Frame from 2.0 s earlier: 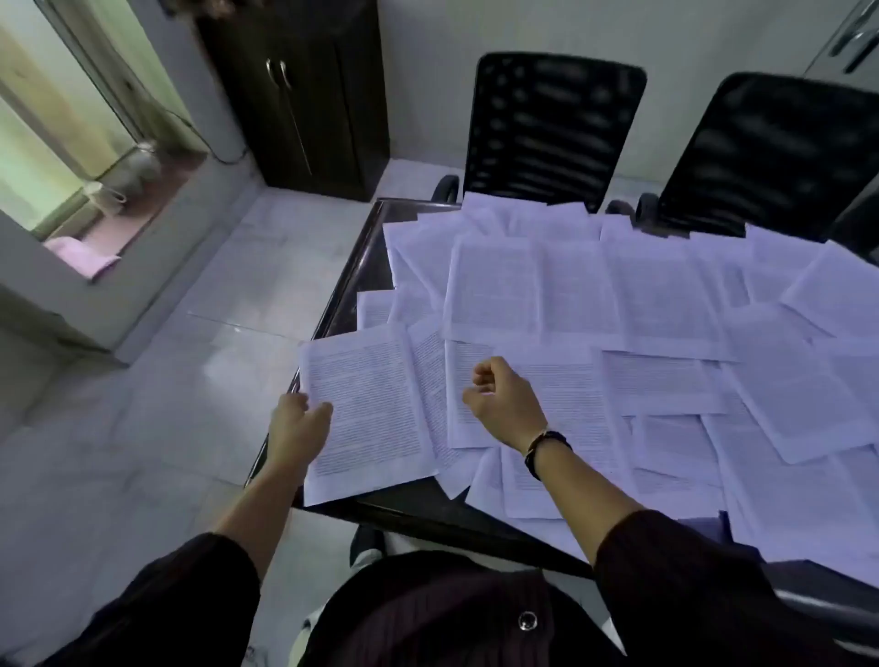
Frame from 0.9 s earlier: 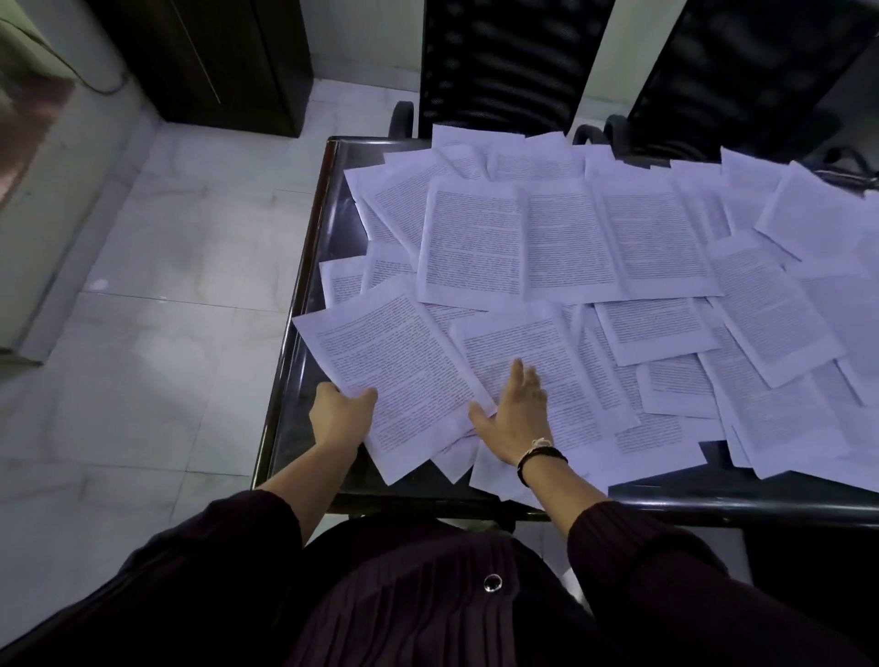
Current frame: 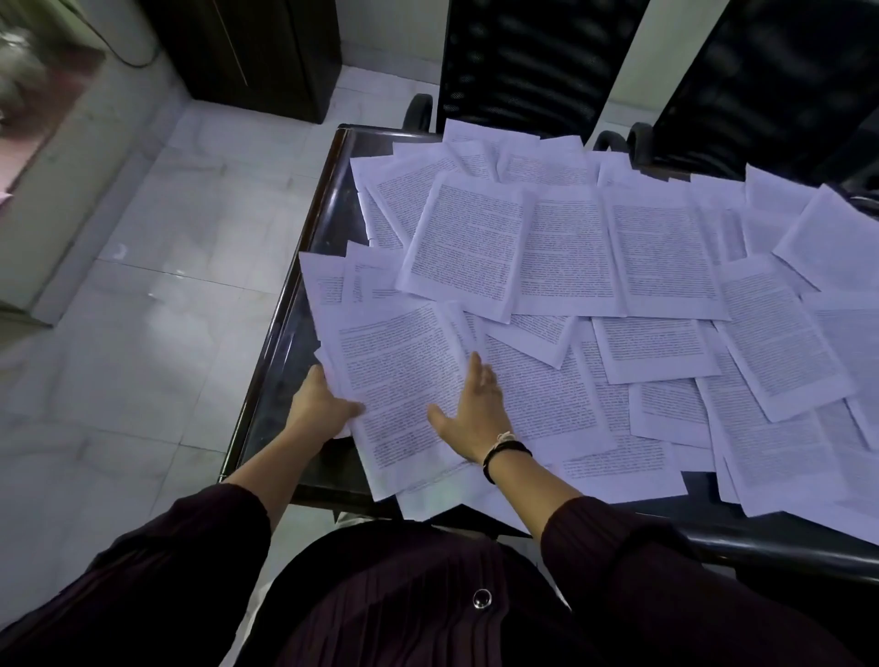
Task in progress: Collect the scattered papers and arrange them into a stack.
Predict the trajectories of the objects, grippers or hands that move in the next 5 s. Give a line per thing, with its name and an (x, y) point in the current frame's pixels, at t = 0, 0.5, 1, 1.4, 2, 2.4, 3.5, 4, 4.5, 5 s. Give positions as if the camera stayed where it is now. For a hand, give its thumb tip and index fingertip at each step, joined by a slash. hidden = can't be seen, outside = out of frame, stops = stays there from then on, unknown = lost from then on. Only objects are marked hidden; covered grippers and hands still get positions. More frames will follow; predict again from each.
stack of printed papers: (401, 396) (390, 391) (382, 386) (345, 365) (329, 349) (369, 388) (359, 403) (359, 403) (372, 387) (375, 377)
printed paper sheet: hidden hidden hidden hidden (433, 394) (433, 317) (497, 356) (454, 271) (397, 371) hidden
left hand: (361, 405)/(337, 382) (356, 370)/(331, 358) (354, 368)/(350, 358) (309, 346)/(313, 338) (291, 332)/(288, 317) (332, 390)/(329, 374) (453, 337)/(443, 233) (411, 285)/(405, 273) (321, 379)/(271, 387) (338, 374)/(326, 379)
right hand: (431, 403)/(480, 355) (450, 386)/(496, 353) (419, 384)/(444, 349) (435, 349)/(469, 332) (408, 325)/(401, 321) (441, 371)/(454, 366) (516, 324)/(503, 321) (520, 285)/(525, 298) (448, 371)/(455, 377) (404, 361)/(429, 346)

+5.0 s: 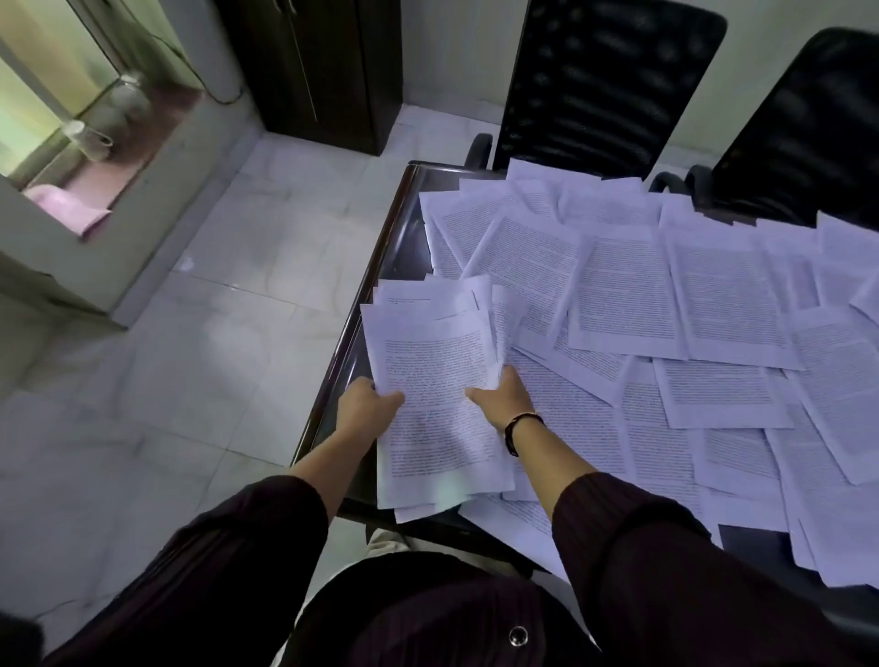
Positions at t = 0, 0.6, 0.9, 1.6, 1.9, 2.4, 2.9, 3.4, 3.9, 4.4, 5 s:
stack of printed papers: (437, 402) (453, 304) (477, 263) (499, 375) (501, 377) (494, 314) (474, 361) (416, 363) (377, 407) (390, 403) (390, 403)
left hand: (400, 395)/(387, 399) (404, 288)/(403, 272) (448, 263)/(440, 249) (407, 310)/(416, 304) (430, 333)/(434, 328) (453, 338)/(447, 313) (434, 332)/(444, 316) (380, 339)/(351, 327) (335, 416)/(323, 366) (423, 381)/(418, 362) (546, 427)/(511, 391)
right hand: (464, 388)/(487, 375) (540, 320)/(519, 324) (533, 351)/(511, 333) (572, 416)/(558, 386) (556, 414)/(551, 390) (582, 359)/(570, 339) (508, 323)/(518, 299) (472, 319)/(481, 310) (432, 408)/(455, 380) (514, 418)/(537, 404) (586, 445)/(654, 439)

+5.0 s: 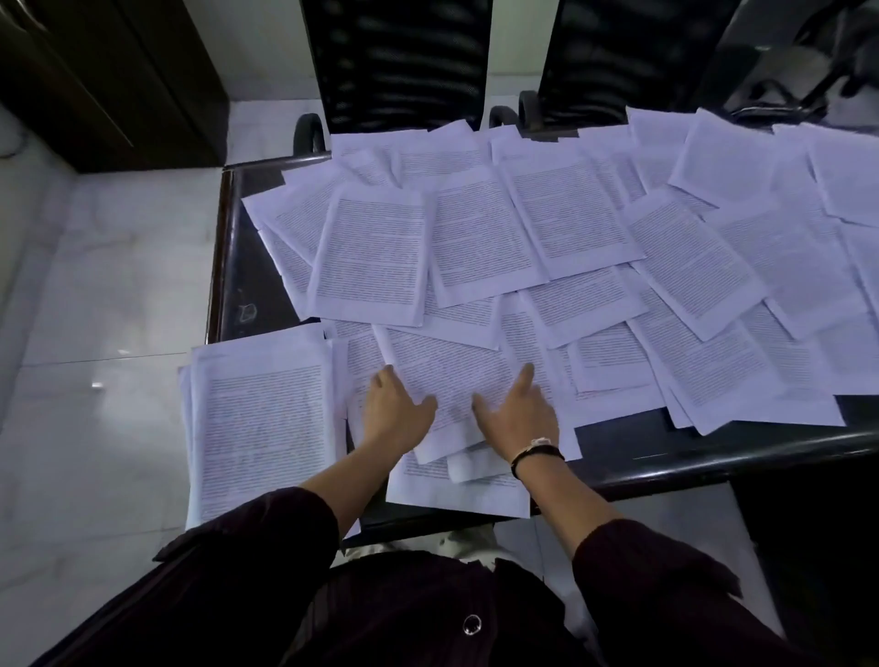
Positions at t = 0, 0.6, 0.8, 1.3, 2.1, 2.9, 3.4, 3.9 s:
stack of printed papers: (453, 399) (453, 392) (450, 395) (487, 424) (515, 223) (470, 257) (433, 330) (438, 359)
left hand: (432, 395)/(393, 372) (428, 390)/(386, 372) (414, 379)/(374, 380) (446, 392)/(435, 394) (498, 300)/(496, 268) (388, 221)/(387, 181) (433, 353)/(428, 327) (429, 385)/(418, 355)
right hand: (475, 396)/(534, 366) (484, 388)/(532, 356) (483, 386)/(534, 369) (520, 400)/(508, 394) (613, 333)/(601, 339) (556, 334)/(552, 302) (500, 366)/(496, 350) (505, 374)/(516, 364)

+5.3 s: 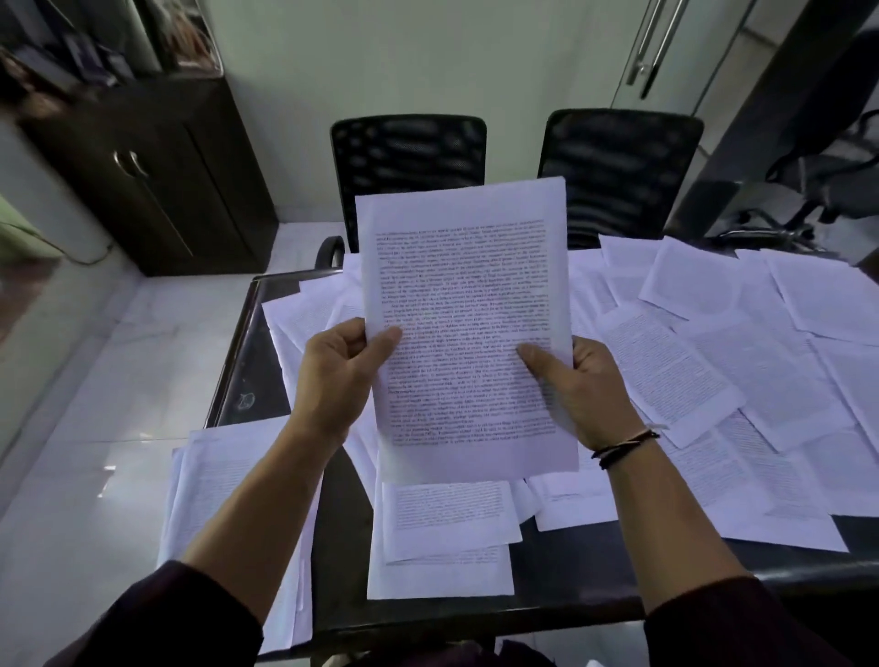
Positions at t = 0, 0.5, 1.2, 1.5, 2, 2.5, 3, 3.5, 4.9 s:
stack of printed papers: (442, 509) (437, 500) (433, 461) (383, 341) (415, 369) (400, 373) (340, 424) (268, 470) (276, 489)
loose bunch of printed papers: (319, 323) (319, 323) (319, 323) (319, 323) (319, 323) (319, 323) (319, 323) (319, 323) (335, 336)
printed paper sheet: (467, 330) (453, 436) hidden hidden hidden hidden hidden hidden hidden
left hand: (396, 330)/(402, 328) (390, 429)/(345, 453) (409, 464)/(406, 449) (382, 390)/(370, 375) (307, 319)/(320, 326) (359, 398)/(365, 387) (311, 436)/(312, 418) (209, 462)/(198, 454) (301, 333)/(287, 343)
right hand: (526, 348)/(514, 350) (498, 432)/(503, 442) (457, 459)/(467, 438) (482, 434)/(474, 428) (494, 428)/(491, 400) (445, 428)/(443, 406) (371, 403)/(370, 386) (286, 441)/(293, 423) (382, 365)/(413, 352)

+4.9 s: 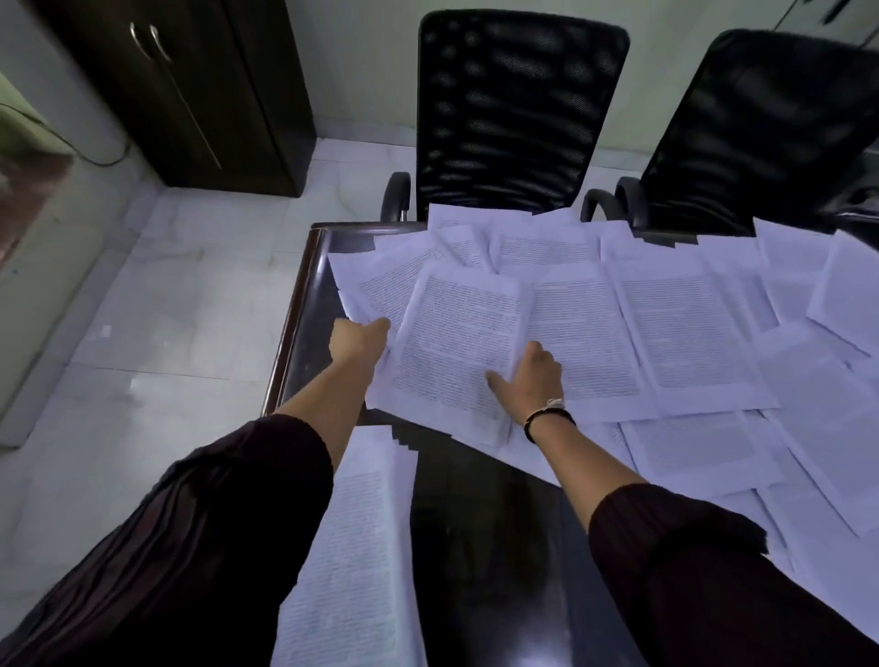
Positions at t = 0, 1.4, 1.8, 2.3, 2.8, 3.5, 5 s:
loose bunch of printed papers: (450, 347) (473, 323) (482, 329) (486, 357) (476, 344) (452, 383) (444, 348)
printed paper sheet: hidden (540, 268) (531, 272) (556, 278) (559, 280) (517, 272) hidden
printed paper sheet: hidden (484, 433) (500, 442) (464, 478) (458, 484) (442, 467) (427, 471)
left hand: (387, 320)/(364, 327) (446, 346)/(436, 332) (459, 359)/(452, 340) (448, 345)/(434, 341) (433, 359)/(428, 352) (472, 249)/(470, 239) (417, 317)/(398, 322)
right hand: (486, 374)/(523, 359) (516, 324)/(568, 306) (522, 318)/(566, 298) (518, 356)/(525, 347) (557, 322)/(556, 329) (638, 256)/(598, 267) (490, 350)/(517, 354)

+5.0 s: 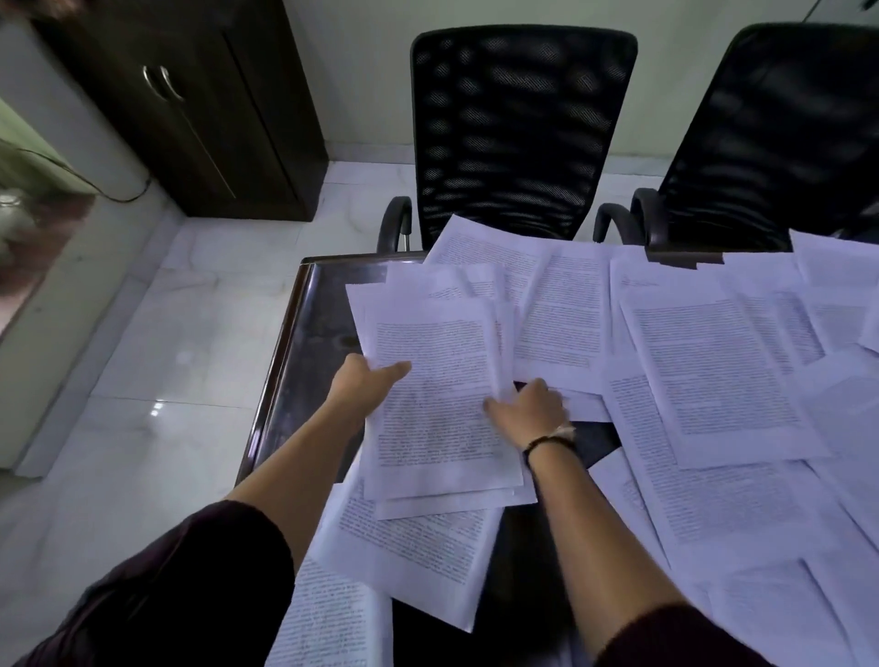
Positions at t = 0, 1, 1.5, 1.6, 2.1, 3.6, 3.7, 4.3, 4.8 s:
loose bunch of printed papers: (433, 399) (431, 417) (423, 461) (422, 459) (437, 405) (429, 389) (432, 408) (414, 405) (365, 393)
printed paper sheet: (481, 275) (471, 290) (466, 298) (459, 294) (550, 231) hidden hidden hidden hidden
printed paper sheet: (412, 543) (386, 592) (369, 607) (367, 607) (414, 555) (528, 504) (540, 516) (661, 476) (549, 405)
left hand: (406, 362)/(387, 366) (394, 416)/(396, 398) (387, 449)/(384, 431) (388, 446)/(386, 430) (402, 406)/(396, 388) (434, 421)/(422, 409) (431, 439)/(417, 421) (401, 413)/(324, 389) (498, 350)/(483, 337)
right hand: (485, 399)/(518, 400) (557, 317)/(536, 338) (504, 328)/(524, 340) (486, 317)/(517, 324) (580, 229)/(559, 225) (545, 470)/(559, 458) (552, 472)/(567, 460) (702, 423)/(681, 385) (777, 291)/(636, 301)

